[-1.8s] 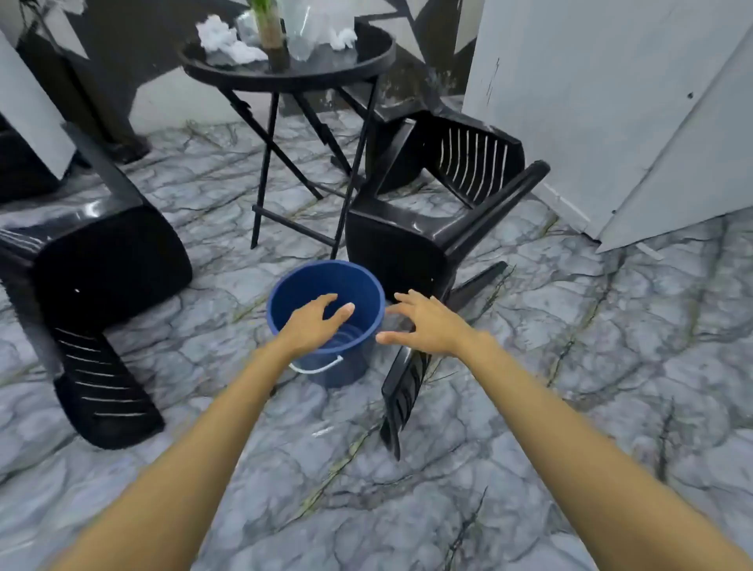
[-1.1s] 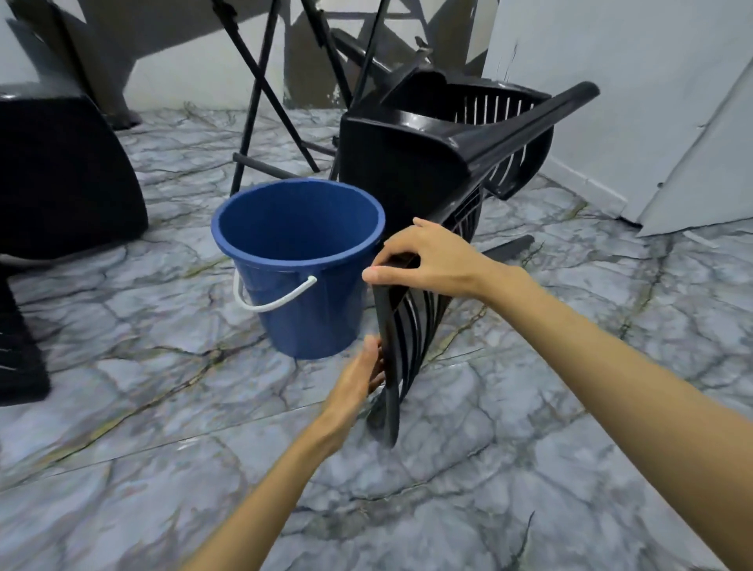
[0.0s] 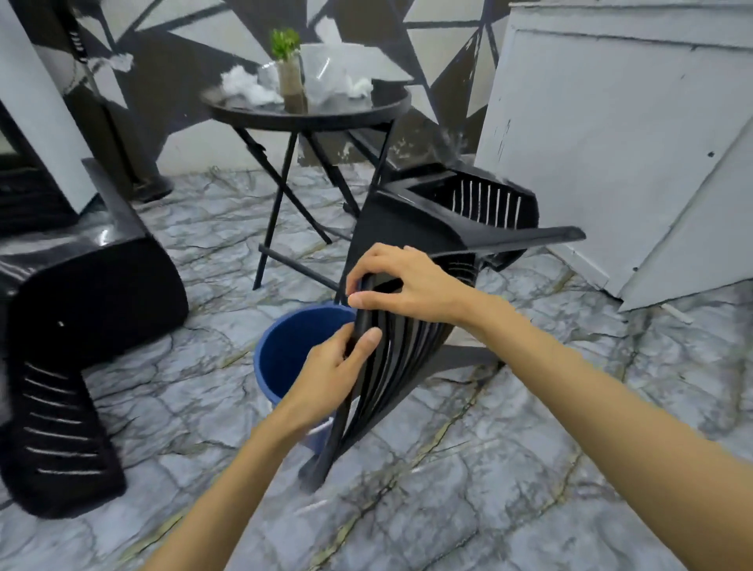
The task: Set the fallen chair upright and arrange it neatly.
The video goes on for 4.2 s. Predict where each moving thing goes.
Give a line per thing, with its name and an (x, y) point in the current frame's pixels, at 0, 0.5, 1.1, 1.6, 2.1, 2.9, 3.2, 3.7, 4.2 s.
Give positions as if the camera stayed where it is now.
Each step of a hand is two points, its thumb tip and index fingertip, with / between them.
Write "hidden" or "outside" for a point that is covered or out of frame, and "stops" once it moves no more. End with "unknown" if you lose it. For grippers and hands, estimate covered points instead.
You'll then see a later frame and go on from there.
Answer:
black plastic chair: (406, 294) (497, 182) (543, 141) (569, 144) (573, 160) (524, 202) (511, 227) (500, 229) (481, 242)
left hand: (375, 328)/(374, 344) (577, 77)/(563, 99) (637, 45)/(597, 72) (677, 2)/(641, 27) (669, 29)/(608, 59) (650, 16)/(638, 11) (623, 61)/(620, 50) (687, 7)/(617, 45) (615, 44)/(604, 50)
right hand: (344, 297)/(344, 292) (533, 37)/(528, 63) outside outside outside outside/(668, 12) (662, 27)/(655, 35) (635, 42)/(633, 47) (627, 47)/(635, 44)

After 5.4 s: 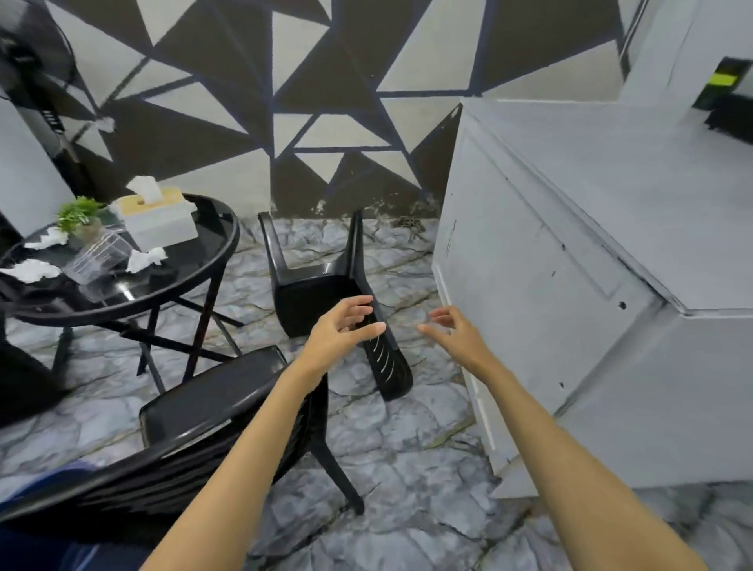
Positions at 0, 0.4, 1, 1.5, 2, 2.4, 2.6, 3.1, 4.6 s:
black plastic chair: (333, 294) (333, 294) (333, 294) (340, 301) (334, 301) (325, 272) (331, 248) (331, 211) (326, 193)
left hand: (385, 322)/(376, 296) (426, 302)/(410, 292) (399, 330)/(388, 328) (416, 357)/(403, 355) (403, 354)/(395, 355) (383, 303)/(366, 286) (392, 284)/(373, 266) (371, 194)/(363, 180) (329, 132)/(335, 136)
right hand: (417, 326)/(427, 318) (449, 302)/(451, 296) (403, 327)/(396, 318) (387, 343)/(383, 341) (378, 348)/(383, 347) (352, 252)/(362, 258) (348, 198)/(355, 210) (344, 125)/(347, 130) (348, 95)/(348, 98)

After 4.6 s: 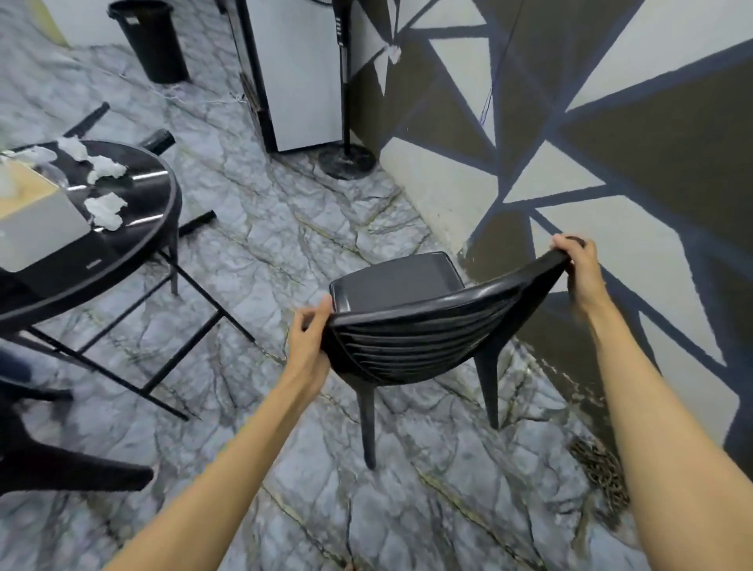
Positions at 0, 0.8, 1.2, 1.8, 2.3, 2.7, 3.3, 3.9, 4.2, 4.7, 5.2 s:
black plastic chair: (418, 330) (308, 341) (188, 369) (203, 378) (211, 381) (219, 380) (224, 377) (225, 377) (196, 376) stops
left hand: (326, 293)/(325, 316) (137, 299)/(111, 313) outside (17, 407)/outside (25, 413)/(15, 429) (45, 424)/(32, 429) (62, 416)/(48, 424) (60, 416)/(57, 415) outside outside unknown
right hand: (552, 233)/(561, 238) (397, 223)/(413, 224) (251, 246)/(261, 243) (281, 263)/(295, 268) (279, 256)/(300, 260) (291, 268)/(302, 269) (299, 260)/(311, 254) (293, 264)/(306, 257) (164, 255)/(178, 232) outside unknown

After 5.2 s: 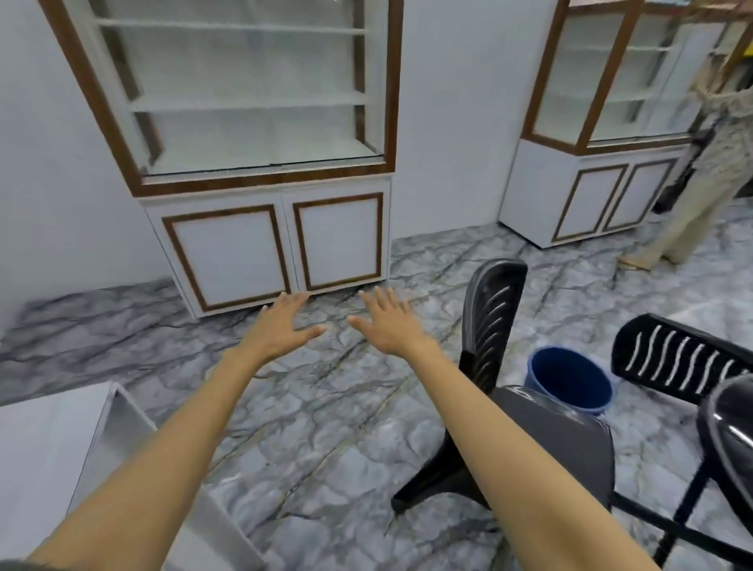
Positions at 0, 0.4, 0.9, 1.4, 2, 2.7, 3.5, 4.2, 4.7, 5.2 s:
black plastic chair: (700, 359) (700, 359) (700, 359) (700, 359) (700, 359) (700, 359) (700, 359) (742, 358) (737, 359) outside
left hand: (328, 323)/(308, 290) (349, 256)/(337, 236) (410, 208)/(408, 197) (471, 204)/(477, 198) (563, 205)/(574, 203) (648, 212)/(667, 225) (707, 251)/(728, 266) (652, 303)/(655, 319) (652, 302)/(653, 318) outside
right hand: (351, 316)/(363, 289) (362, 256)/(375, 247) (424, 211)/(439, 207) (482, 212)/(501, 216) (575, 216)/(594, 225) (650, 238)/(666, 252) (698, 263)/(701, 278) (641, 314)/(644, 320) (642, 314)/(646, 322) (736, 247)/(736, 263)

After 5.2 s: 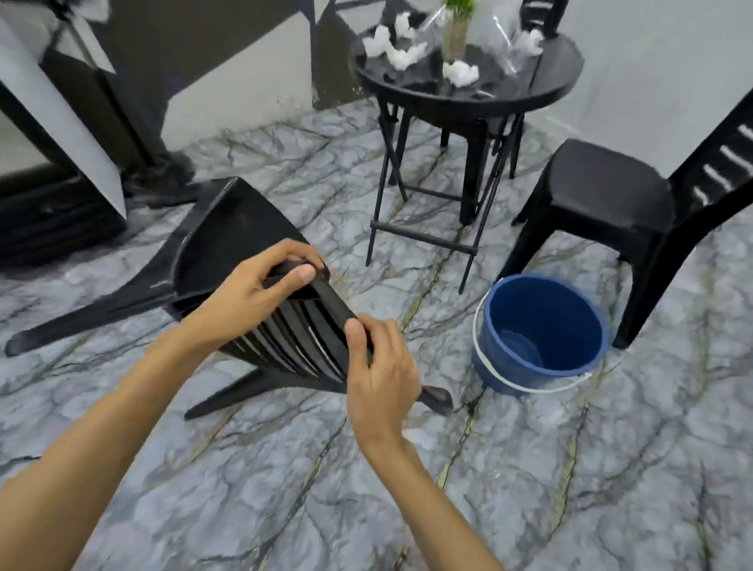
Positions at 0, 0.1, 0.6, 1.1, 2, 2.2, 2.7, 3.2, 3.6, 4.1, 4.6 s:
black plastic chair: (259, 300) (253, 293) (190, 277) (139, 264) (18, 268) (8, 263) outside outside (96, 210) (239, 200) (267, 177)
left hand: (321, 262)/(327, 266) (263, 201)/(277, 209) (30, 109)/(20, 112) outside outside outside outside outside outside (92, 65)/(74, 60) (154, 35)/(135, 15)
right hand: (360, 320)/(349, 319) (313, 256)/(312, 270) (154, 211)/(180, 217) (124, 225)/(145, 241) outside outside outside outside (94, 75)/(76, 87) (266, 118)/(247, 124) (273, 91)/(258, 94)

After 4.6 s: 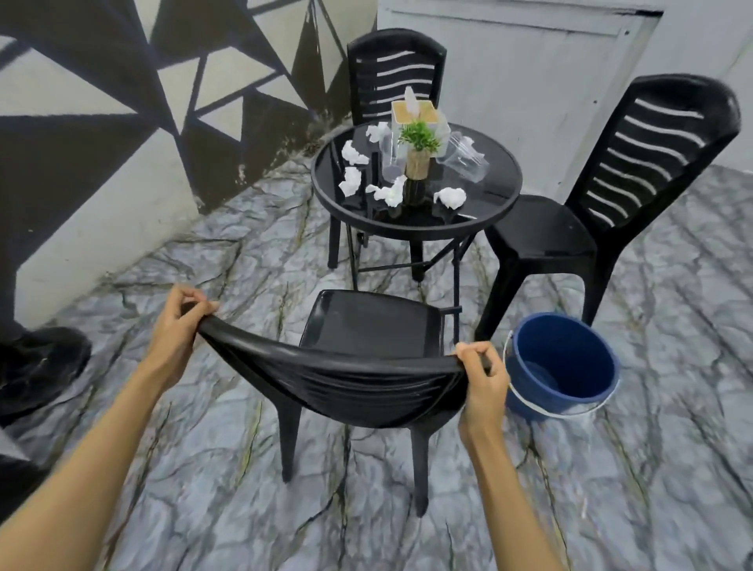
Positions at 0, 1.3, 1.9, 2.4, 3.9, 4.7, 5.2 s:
black plastic chair: (359, 377) (481, 301) stops
left hand: (215, 304)/(206, 301) (344, 284)/(326, 266) outside outside outside outside outside/(732, 91)
right hand: (459, 343)/(465, 360) (545, 313)/(543, 306) outside outside outside outside/(729, 69) (708, 64)/(680, 65)

